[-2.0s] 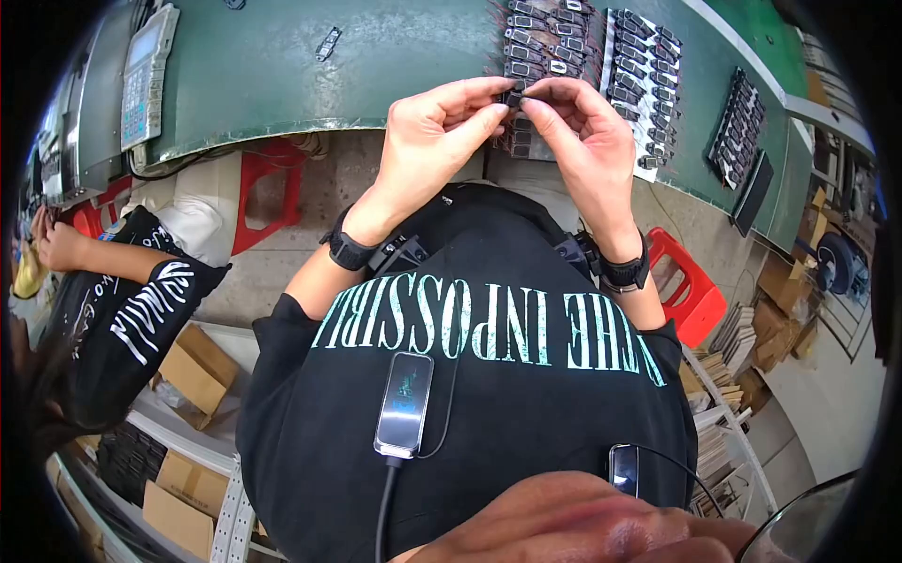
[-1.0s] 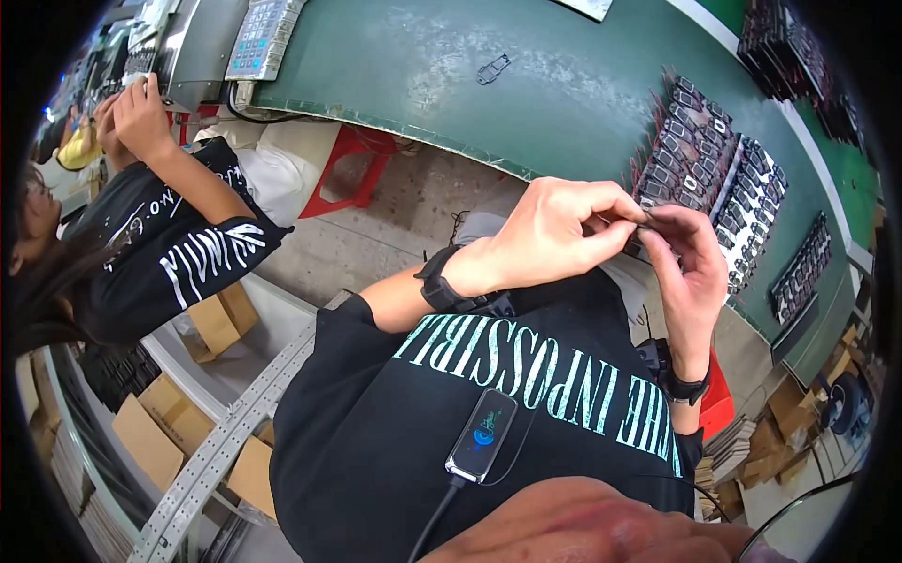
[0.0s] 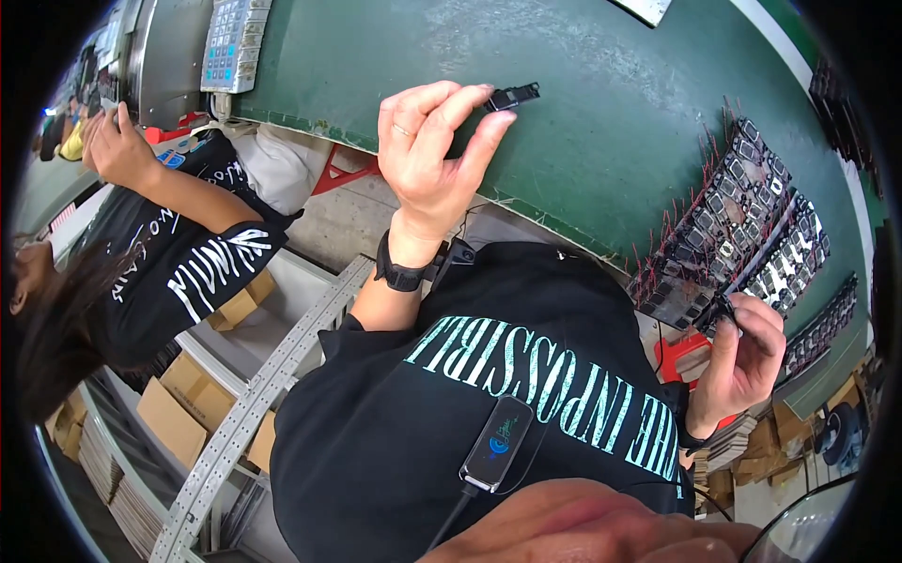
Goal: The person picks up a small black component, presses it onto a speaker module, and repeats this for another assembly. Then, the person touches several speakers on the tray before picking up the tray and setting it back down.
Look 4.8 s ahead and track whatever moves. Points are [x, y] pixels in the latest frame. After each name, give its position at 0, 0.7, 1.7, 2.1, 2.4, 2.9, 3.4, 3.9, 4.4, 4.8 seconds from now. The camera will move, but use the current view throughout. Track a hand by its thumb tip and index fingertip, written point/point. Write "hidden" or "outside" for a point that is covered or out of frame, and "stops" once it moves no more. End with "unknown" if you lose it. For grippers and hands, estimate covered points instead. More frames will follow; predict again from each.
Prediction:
black speaker module with wires: [724, 307] [681, 354] [632, 444] [615, 470] [619, 473] [674, 414] [684, 444] [696, 429] [666, 423] [706, 354]
black speaker module: [513, 97] [480, 92] [310, 74] [206, 102] [185, 110] [286, 82] [504, 2] stops
left hand: [500, 116]/[482, 93] [455, 145]/[425, 125] [227, 219]/[243, 197] [146, 256]/[150, 236] [140, 240]/[143, 213] [257, 159]/[248, 148] [341, 44]/[336, 36] [331, 35]/[313, 7] [307, 101]/[306, 69] [658, 288]/[677, 292]
right hand: [719, 318]/[739, 315] [682, 365]/[696, 364] [627, 454]/[640, 461] [611, 480]/[623, 485] [619, 482]/[629, 489] [679, 431]/[689, 433] [680, 454]/[693, 455] [690, 440]/[702, 443] [667, 431]/[680, 432] [706, 367]/[719, 364]

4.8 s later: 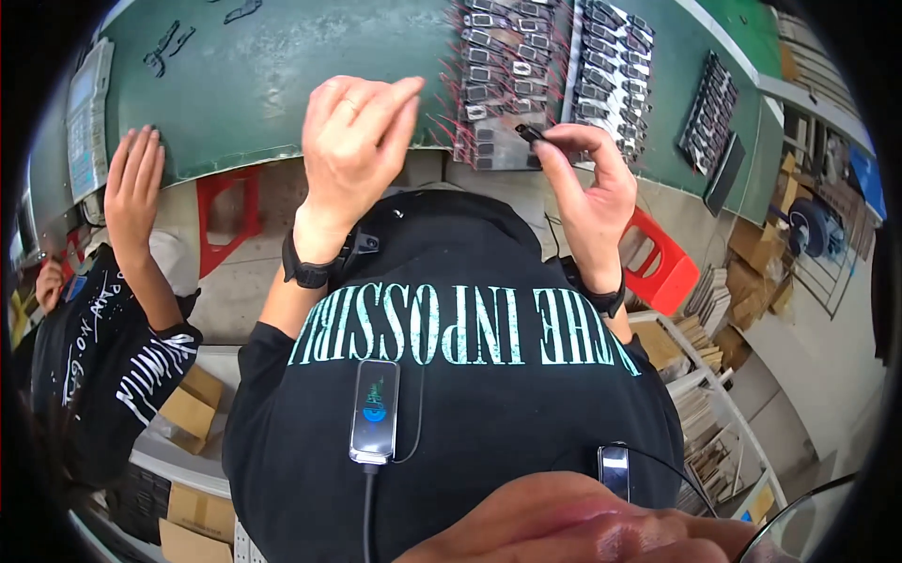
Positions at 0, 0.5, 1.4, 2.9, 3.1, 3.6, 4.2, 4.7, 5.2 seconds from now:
black speaker module with wires: [530, 135] [560, 169] [538, 209] [564, 169] [572, 164] [570, 175] [606, 171] [611, 169] [625, 173]
small black foam pad: hidden hidden hidden hidden hidden hidden [611, 184] [611, 184] [600, 164]
left hand: [411, 99]/[420, 83] [498, 186]/[518, 161] [490, 228]/[510, 182] [493, 162]/[507, 153] [481, 153]/[497, 146] [505, 142]/[518, 133] [526, 163]/[540, 132] [549, 165]/[571, 139] [569, 164]/[591, 148]
right hand: [544, 150]/[553, 136] [568, 183]/[578, 171] [551, 216]/[562, 211] [577, 186]/[585, 172] [581, 180]/[590, 167] [581, 189]/[588, 175] [613, 185]/[622, 173] [618, 182]/[626, 170] [630, 189]/[639, 178]

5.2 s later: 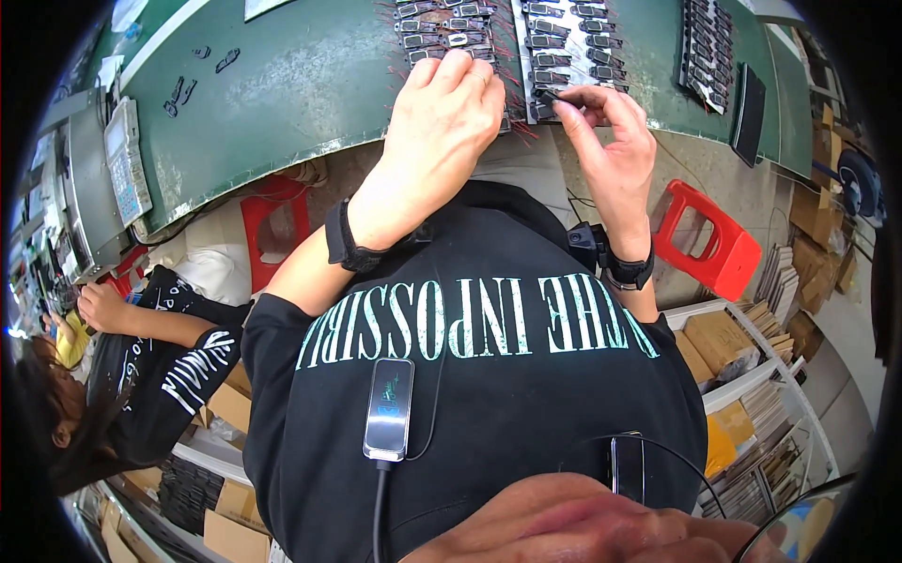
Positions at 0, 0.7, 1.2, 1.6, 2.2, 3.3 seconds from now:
black speaker module with wires: [547, 96] [488, 89] [479, 91] hidden hidden hidden
black speaker module: [227, 61] [227, 61] [227, 61] [227, 61] [225, 66] [207, 137]
small black foam pad: [447, 82] [408, 63] [423, 101] [388, 161] [380, 170] [290, 176]
left hand: [478, 106]/[497, 83] [404, 80]/[392, 64] [416, 114]/[410, 89] [371, 171]/[359, 119] [159, 113]/[150, 103] [139, 199]/[131, 190]
right hand: [560, 112]/[567, 96] [509, 90]/[509, 77] [505, 94]/[501, 70] [417, 163]/[401, 139] [391, 183]/[381, 153] [293, 188]/[281, 171]

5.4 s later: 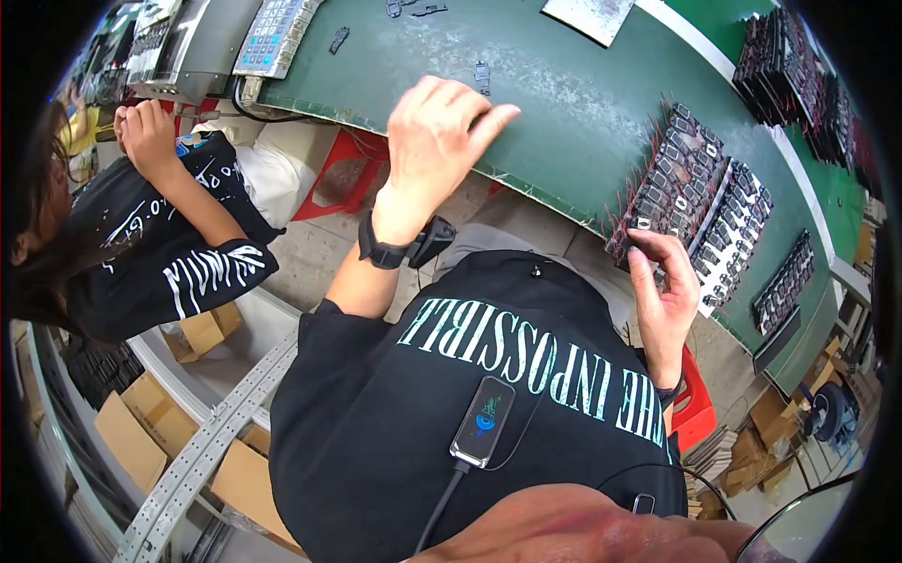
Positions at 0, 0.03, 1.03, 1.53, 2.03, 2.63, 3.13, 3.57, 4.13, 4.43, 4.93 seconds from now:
black speaker module: [482, 77] [482, 77] [592, 154] [645, 203] [649, 208] [650, 220] [654, 283] [680, 253] [704, 285] [708, 284] hidden
small black foam pad: [633, 242] [632, 242] [649, 232] [659, 206] [652, 208] [651, 218] hidden hidden hidden hidden hidden
small black foam pad: hidden hidden hidden hidden hidden hidden [696, 267] [694, 268] [748, 307] [751, 320] [741, 339]
left hand: [487, 109]/[480, 95] [488, 110]/[480, 95] [577, 162]/[579, 139] [624, 207]/[630, 182] [633, 216]/[640, 192] [634, 226]/[645, 206] [647, 280]/[647, 271] [671, 250]/[669, 240] [692, 281]/[699, 272] [697, 278]/[707, 275] [696, 287]/[699, 286]
right hand: [632, 255]/[633, 235] [632, 255]/[633, 234] [657, 245]/[659, 226] [664, 220]/[667, 201] [659, 220]/[662, 207] [658, 227]/[659, 205] [661, 292]/[670, 272] [699, 279]/[706, 272] [738, 311]/[748, 308] [745, 325]/[757, 321] [736, 345]/[748, 333]

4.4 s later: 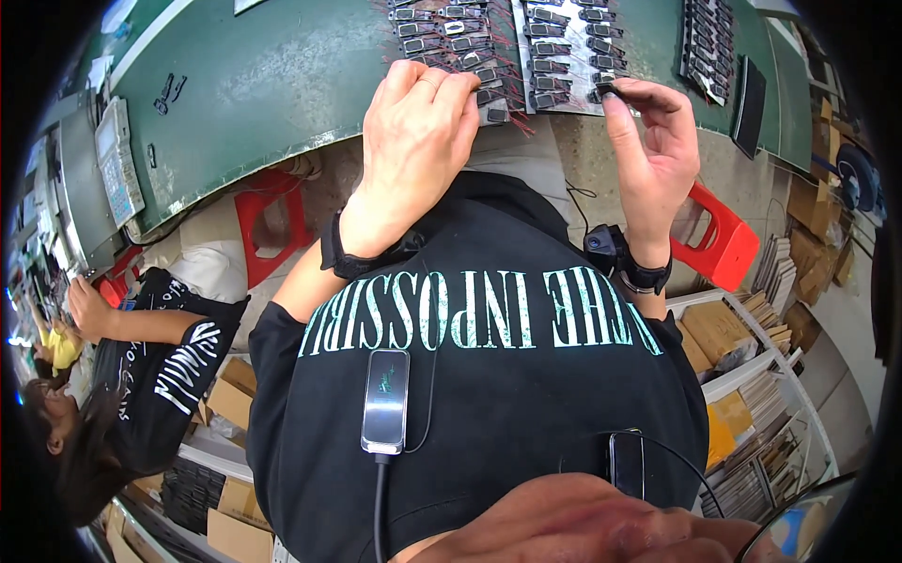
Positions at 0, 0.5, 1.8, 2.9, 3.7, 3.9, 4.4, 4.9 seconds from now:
black speaker module: hidden hidden [121, 178] [243, 118] [313, 117] [314, 116] [319, 119] [330, 129]
small black foam pad: [607, 90] [568, 127] [341, 126] [278, 127] [317, 113] [318, 111] [323, 115] [331, 125]
left hand: [467, 101]/[473, 88] [355, 137]/[344, 135] [128, 189]/[124, 191] [235, 146]/[227, 120] unknown
right hand: [606, 105]/[623, 85] [571, 144]/[579, 109] [355, 139]/[347, 110] [289, 133]/[276, 115] [324, 118]/[323, 104] [324, 115]/[325, 101] [328, 114]/[329, 100] [334, 122]/[332, 103]

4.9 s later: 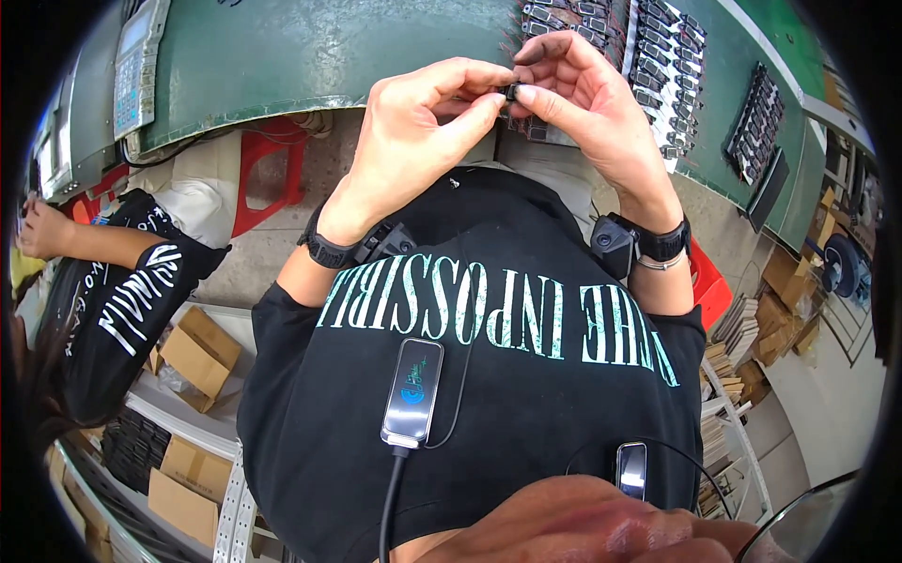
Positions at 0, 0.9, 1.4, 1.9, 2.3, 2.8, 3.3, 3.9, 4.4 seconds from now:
black speaker module: [510, 93] [581, 94] [620, 138] hidden hidden hidden hidden hidden hidden
black speaker module: hidden outside outside outside outside [204, 6] [218, 20] [233, 10] [594, 48]
small black foam pad: hidden [604, 137] [700, 177] [689, 187] [676, 192] [601, 132] [546, 108] [529, 86] [682, 66]
left hand: [495, 101]/[506, 76] [562, 101]/[558, 86] [604, 150]/[606, 140] [607, 164]/[612, 160] outside [183, 19]/[178, 13] [179, 32]/[179, 23] [204, 32]/[192, 25] [595, 55]/[598, 25]
right hand: [524, 89]/[520, 67] [608, 148]/[615, 129] [692, 187]/[706, 179] [683, 200]/[696, 184] [673, 209]/[687, 192] [605, 148]/[616, 120] [542, 129]/[553, 104] [537, 98]/[527, 71] [692, 91]/[687, 71]

